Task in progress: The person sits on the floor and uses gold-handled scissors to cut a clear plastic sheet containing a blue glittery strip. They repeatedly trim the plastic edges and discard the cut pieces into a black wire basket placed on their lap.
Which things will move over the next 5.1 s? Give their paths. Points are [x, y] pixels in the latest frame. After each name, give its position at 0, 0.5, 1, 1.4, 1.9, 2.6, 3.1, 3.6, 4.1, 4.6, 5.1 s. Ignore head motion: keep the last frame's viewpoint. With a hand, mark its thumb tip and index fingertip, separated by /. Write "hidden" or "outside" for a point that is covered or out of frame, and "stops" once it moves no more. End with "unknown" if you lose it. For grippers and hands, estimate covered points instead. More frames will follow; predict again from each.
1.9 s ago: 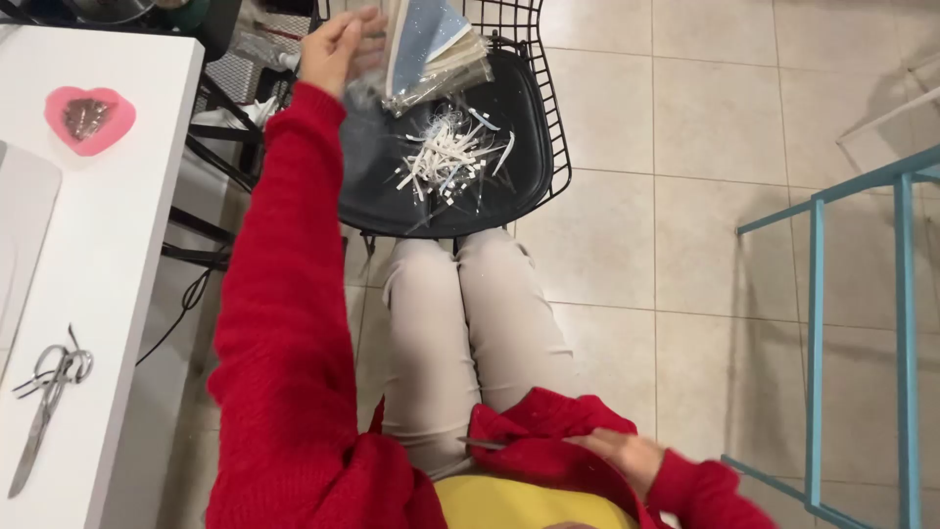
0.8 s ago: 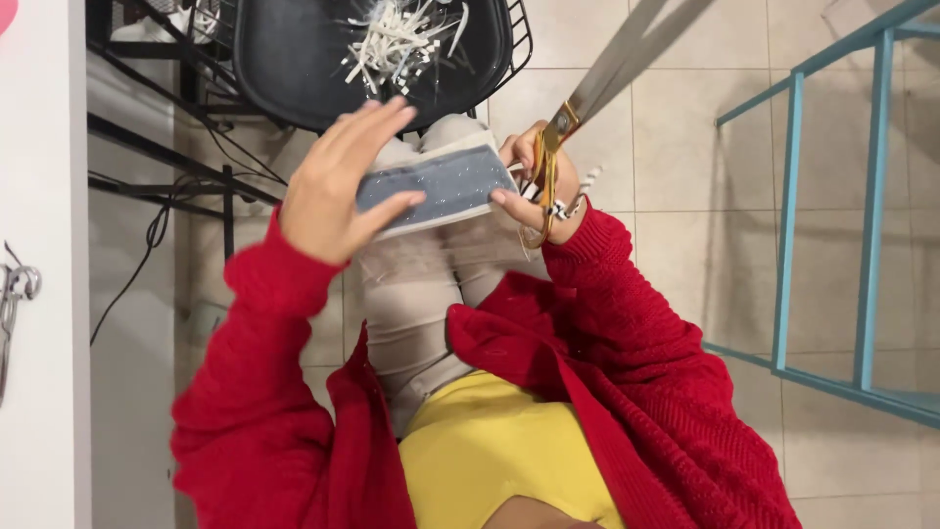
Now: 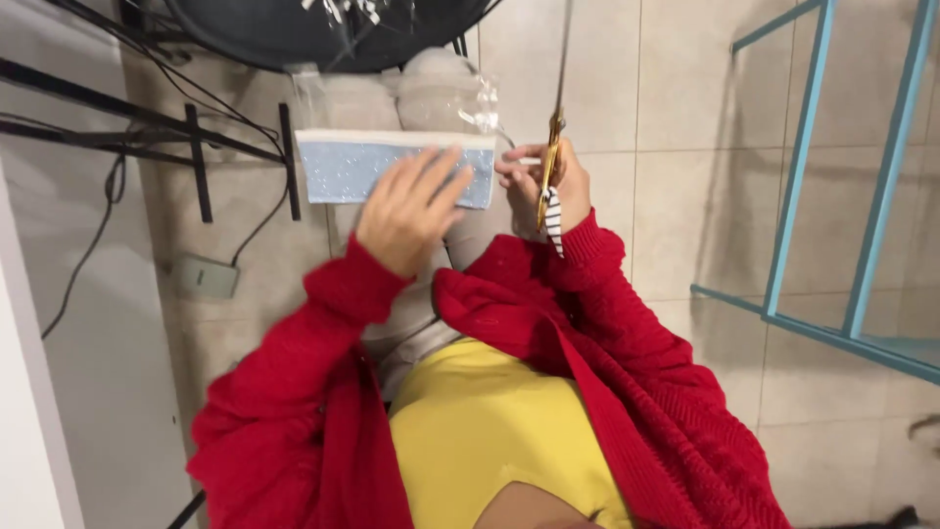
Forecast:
gold-handled scissors: [558, 118] [534, 91] [540, 72] [543, 106] [539, 110] [532, 31] [487, 105] [483, 103] [486, 103] [486, 120] [487, 117]
clear plastic pouch with blue glitter strip: [397, 140] [394, 148] [411, 165] [409, 168] [402, 195] [403, 161] [421, 111] [428, 107] [417, 115] [402, 128] [396, 125]
left hand: [467, 200]/[469, 165] [490, 200]/[475, 148] [461, 124]/[466, 118] [449, 158]/[431, 123] [444, 172]/[436, 176] [432, 82]/[431, 76] [441, 38]/[437, 22] [435, 28]/[439, 7] [429, 41]/[430, 9] [408, 78]/[414, 48] [398, 66]/[393, 56]
right hand: [517, 169]/[532, 151] [484, 148]/[507, 123] [480, 128]/[513, 120] [472, 155]/[509, 150] [460, 173]/[501, 154] [479, 90]/[499, 78] [495, 172]/[507, 131] [491, 159]/[498, 127] [489, 154]/[502, 127] [488, 169]/[510, 136] [494, 167]/[510, 134]

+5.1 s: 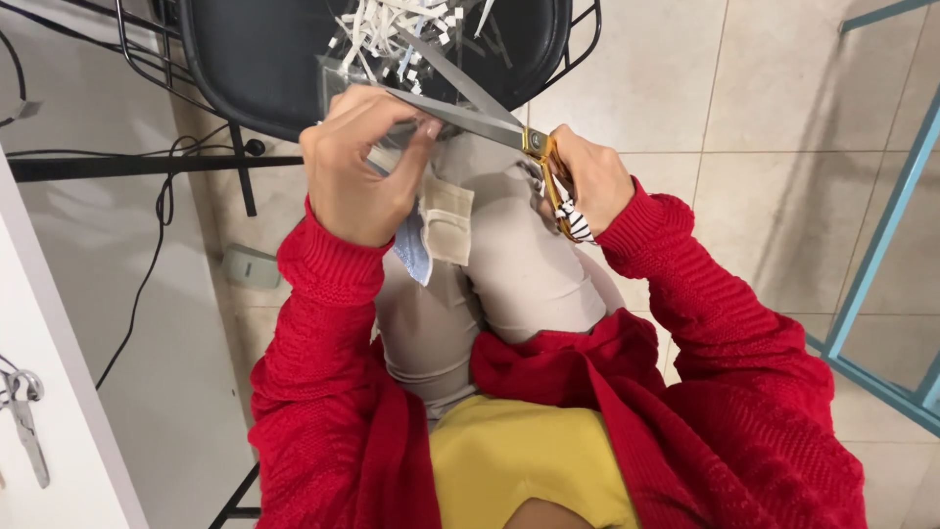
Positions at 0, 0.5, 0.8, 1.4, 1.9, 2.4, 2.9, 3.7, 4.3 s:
gold-handled scissors: [532, 141] [534, 144] [533, 147] [538, 146] [541, 148] [534, 146] [532, 145] [508, 114] [506, 56]
clear plastic pouch with blue glitter strip: [429, 198] [416, 198] [424, 204] [419, 205] [408, 208] [402, 209] [409, 208] [412, 187] [411, 157]
left hand: [432, 131]/[426, 125] [428, 117]/[437, 101] [440, 142]/[458, 117] [444, 131]/[460, 116] [432, 132]/[416, 102] [443, 121]/[438, 112] [443, 132]/[445, 111] [433, 106]/[436, 92] [409, 63]/[412, 57]
right hand: [535, 197]/[555, 163] [535, 201]/[560, 167] [535, 202]/[555, 168] [543, 204]/[567, 169] [555, 201]/[568, 169] [540, 191]/[565, 159] [540, 177]/[557, 158] [517, 171]/[538, 133] [506, 118]/[518, 116]

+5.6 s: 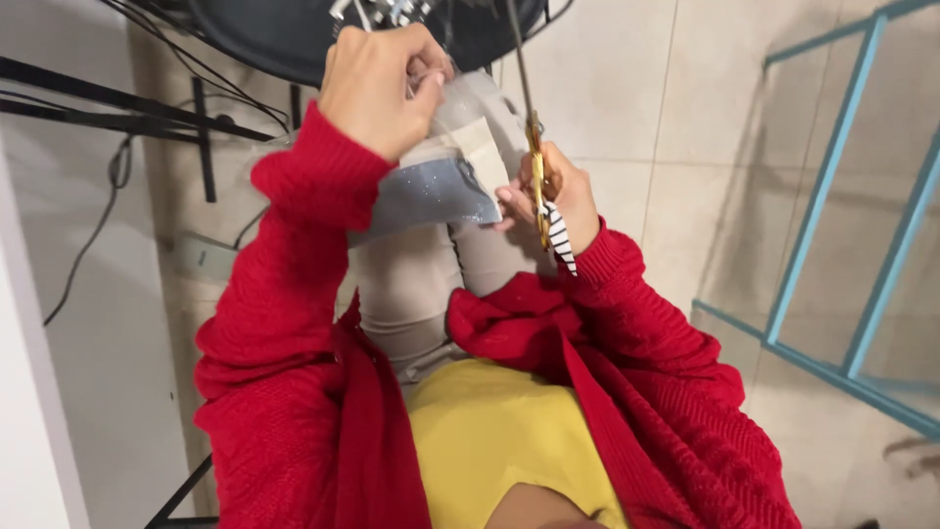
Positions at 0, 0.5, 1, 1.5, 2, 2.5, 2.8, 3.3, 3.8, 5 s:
gold-handled scissors: [533, 129] [546, 268] [531, 238] [534, 241] [533, 237] [533, 233] [531, 229] stops
clear plastic pouch with blue glitter strip: [419, 162] [430, 161] [436, 162] [438, 159] [440, 157] [444, 156] [445, 164] [447, 169] [448, 176] [446, 187]
left hand: [425, 78]/[437, 79] [442, 81]/[455, 79] [443, 78]/[447, 84] [446, 77]/[453, 79] [445, 78]/[458, 85] [448, 77]/[459, 84] [453, 89]/[464, 92] [457, 93]/[464, 93] [461, 103]/[469, 102] [473, 116]/[475, 117]
right hand: [497, 191]/[523, 182] [550, 317]/[548, 309] [525, 290]/[532, 279] [523, 289]/[551, 293] [528, 287]/[546, 288] [524, 281]/[553, 288] [527, 279]/[547, 284] [518, 278]/[544, 283] [520, 272]/[544, 274] [519, 278]/[544, 283]

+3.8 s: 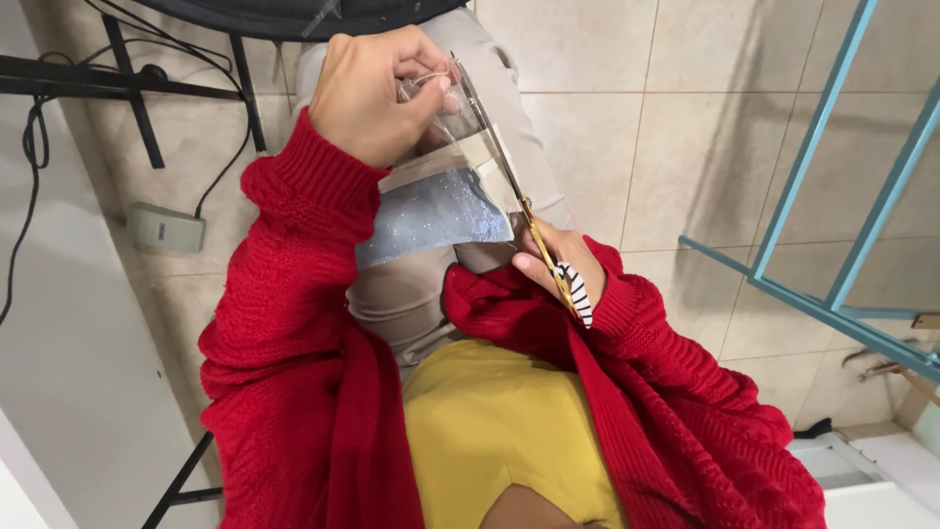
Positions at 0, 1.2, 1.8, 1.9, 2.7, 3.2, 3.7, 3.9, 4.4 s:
gold-handled scissors: [524, 207] [521, 208] [522, 202] [521, 201] [535, 125] [501, 22] outside outside outside
clear plastic pouch with blue glitter strip: [429, 169] [428, 182] [429, 184] [426, 183] [405, 139] [364, 66] [347, 15] outside outside
left hand: [438, 80]/[448, 77] [453, 95]/[456, 95] [456, 101]/[451, 112] [454, 93]/[454, 102] [419, 12]/[426, 10] outside outside outside outside
right hand: [514, 262]/[540, 259] [513, 266]/[540, 268] [506, 258]/[509, 236] [508, 258]/[531, 256] [519, 196]/[541, 168] [495, 112]/[493, 60] [470, 42]/[479, 4] [456, 24]/outside outside

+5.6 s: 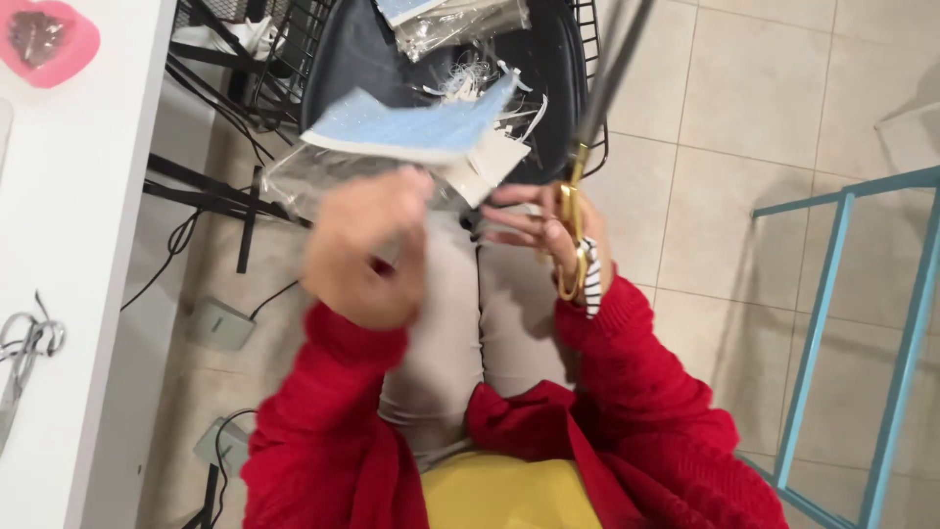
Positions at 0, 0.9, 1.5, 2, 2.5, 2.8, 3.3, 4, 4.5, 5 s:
gold-handled scissors: [580, 154] [600, 236] [599, 260] [597, 303] [591, 371] [574, 357] [572, 356] [566, 358] [568, 345] [568, 347]
clear plastic pouch with blue glitter strip: [399, 147] [504, 318] [507, 315] [505, 305] [502, 291] [501, 293] [500, 294] [495, 295] [502, 307] [503, 310]
left hand: [423, 210]/[416, 202] [502, 313]/[522, 305] [505, 320]/[510, 299] [478, 279]/[508, 276] [492, 270]/[499, 269] [485, 273]/[505, 263] [476, 271]/[504, 261] [489, 272]/[502, 257] [495, 289]/[514, 272] [498, 295]/[520, 273]
right hand: [544, 225]/[544, 216] [546, 300]/[580, 292] [566, 321]/[601, 308] [581, 300]/[597, 312] [602, 415]/[590, 414] [580, 403]/[566, 382] [578, 400]/[581, 395] [572, 410]/[585, 400] [573, 397]/[581, 385] [574, 399]/[591, 394]

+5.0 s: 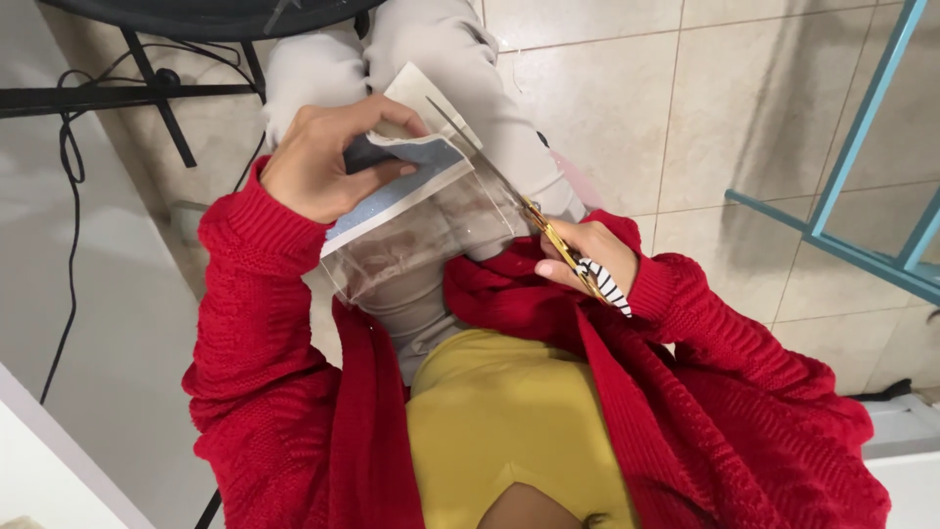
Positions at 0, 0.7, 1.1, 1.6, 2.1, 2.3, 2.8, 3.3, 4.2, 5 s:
gold-handled scissors: [527, 207] [520, 208] [519, 206] [524, 215] [518, 205] [519, 205] [521, 209] [523, 210] [524, 213] [500, 134]
clear plastic pouch with blue glitter strip: [408, 198] [419, 212] [422, 212] [424, 216] [434, 220] [434, 221] [437, 227] [443, 234] [444, 240] [398, 199]
left hand: [400, 176]/[416, 140] [422, 184]/[439, 155] [428, 190]/[448, 159] [429, 193]/[451, 164] [434, 200]/[456, 171] [445, 199]/[472, 163] [448, 202]/[476, 165] [455, 209]/[480, 175] [453, 213]/[481, 180] [424, 154]/[424, 113]
right hand: [537, 271]/[560, 259] [520, 265]/[551, 264] [524, 265]/[527, 257] [519, 270]/[547, 275] [532, 276]/[527, 249] [531, 267]/[541, 259] [538, 285]/[542, 271] [528, 275]/[533, 256] [534, 285]/[541, 266] [517, 224]/[525, 190]

